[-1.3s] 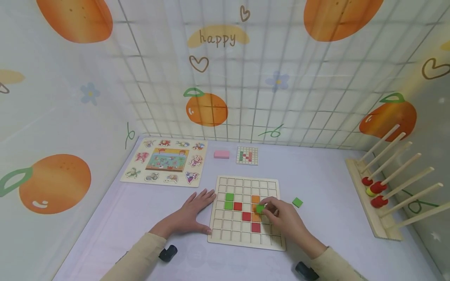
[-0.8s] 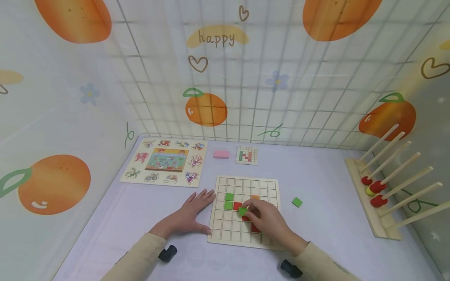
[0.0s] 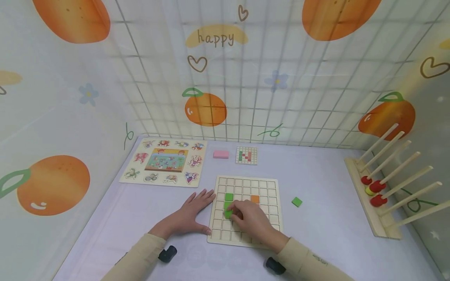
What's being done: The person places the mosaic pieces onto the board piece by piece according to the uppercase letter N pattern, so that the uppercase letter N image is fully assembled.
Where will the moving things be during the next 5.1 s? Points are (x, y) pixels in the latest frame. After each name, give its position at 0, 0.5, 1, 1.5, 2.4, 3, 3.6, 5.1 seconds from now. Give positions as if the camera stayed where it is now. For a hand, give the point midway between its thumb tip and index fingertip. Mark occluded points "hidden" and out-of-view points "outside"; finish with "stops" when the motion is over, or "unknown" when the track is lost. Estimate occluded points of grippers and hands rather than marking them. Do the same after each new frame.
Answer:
right hand: (227, 213) (226, 215) (225, 215) (226, 215) (234, 213) (254, 213) (282, 206) (292, 203)

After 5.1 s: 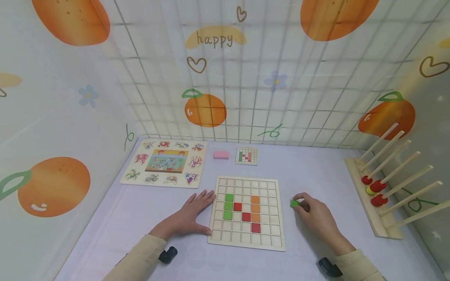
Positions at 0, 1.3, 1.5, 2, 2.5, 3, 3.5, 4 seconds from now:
green square mosaic tile: (295, 204) (272, 209) (267, 210) (251, 215) (234, 222) (226, 225) (226, 225) hidden
right hand: (293, 203) (272, 208) (267, 209) (251, 214) (235, 220) (226, 225) (226, 226) unknown

